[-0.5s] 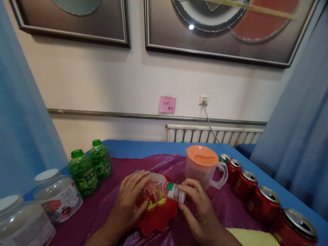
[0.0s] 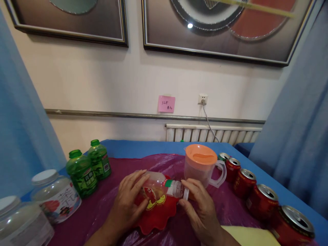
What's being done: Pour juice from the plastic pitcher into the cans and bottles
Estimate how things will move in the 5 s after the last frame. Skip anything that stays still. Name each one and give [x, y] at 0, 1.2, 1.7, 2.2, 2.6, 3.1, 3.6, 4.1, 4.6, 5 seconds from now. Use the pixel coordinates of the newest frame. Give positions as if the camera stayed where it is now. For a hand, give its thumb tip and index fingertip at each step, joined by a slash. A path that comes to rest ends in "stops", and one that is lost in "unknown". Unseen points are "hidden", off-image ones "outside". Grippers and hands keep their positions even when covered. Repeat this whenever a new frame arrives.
small clear bottle with red and green label: [158, 186] [150, 178] [152, 178] [153, 182] [153, 184] [153, 186] stops
white bottle cap: [186, 195] [186, 244] stops
plastic pitcher with orange lid: [200, 168] [200, 168] [195, 171] [200, 157] [199, 156] [197, 157] [195, 158] [195, 157] [194, 155] [194, 154]
left hand: [145, 193]/[149, 176] [149, 189]/[144, 176] [150, 192]/[146, 178] [151, 196]/[149, 180] [151, 198]/[149, 180] [152, 199]/[150, 182] stops
right hand: [184, 200]/[183, 183] [214, 197]/[221, 184] [211, 154]/[216, 167] [204, 125]/[218, 137] [195, 123]/[211, 133] [187, 127]/[205, 134] [182, 128]/[202, 133] [179, 128]/[202, 130] [177, 127]/[200, 127] [176, 126]/[198, 126]

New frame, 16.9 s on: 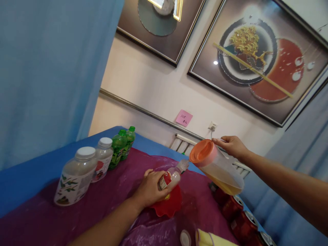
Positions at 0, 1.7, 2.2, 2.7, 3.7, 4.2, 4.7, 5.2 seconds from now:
small clear bottle with red and green label: [170, 178] [169, 174] [169, 172] [170, 176] [177, 178] stops
white bottle cap: [186, 238] [186, 238] [185, 236] [193, 161] [188, 167] [190, 167] stops
plastic pitcher with orange lid: [216, 166] [212, 180] [222, 172] stops
left hand: [173, 187]/[169, 180] [168, 181]/[166, 170] [169, 179]/[164, 167] [167, 183]/[166, 168] [168, 189]/[171, 172] [169, 190]/[172, 174] stops
right hand: [211, 139]/[225, 147] [227, 180]/[224, 186] outside/[184, 234] [196, 163]/[199, 158] [190, 167]/[191, 162] [192, 168]/[192, 161] stops

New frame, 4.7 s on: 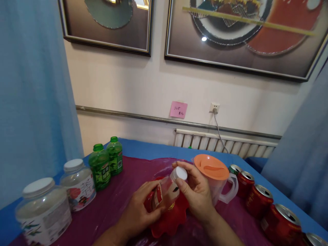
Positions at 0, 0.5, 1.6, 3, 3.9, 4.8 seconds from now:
left hand: [162, 207]/[163, 184] [161, 208]/[163, 184] [161, 209]/[162, 186] [161, 214]/[162, 186] [161, 212]/[162, 187] [161, 211]/[161, 186]
right hand: [177, 180]/[178, 166] [177, 179]/[179, 166] [179, 180]/[177, 168] [181, 180]/[179, 166] [176, 179]/[179, 165] [181, 180]/[182, 161]

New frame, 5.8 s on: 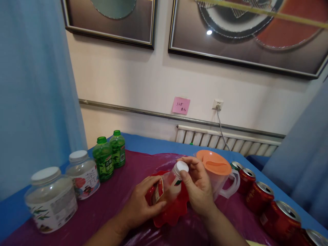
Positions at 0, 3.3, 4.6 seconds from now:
small clear bottle with red and green label: [169, 187] [229, 160] [229, 160]
white bottle cap: [182, 167] [231, 148] [231, 148]
left hand: [162, 202]/[163, 179] [131, 170]/[127, 157] unknown
right hand: [182, 170]/[184, 161] outside outside

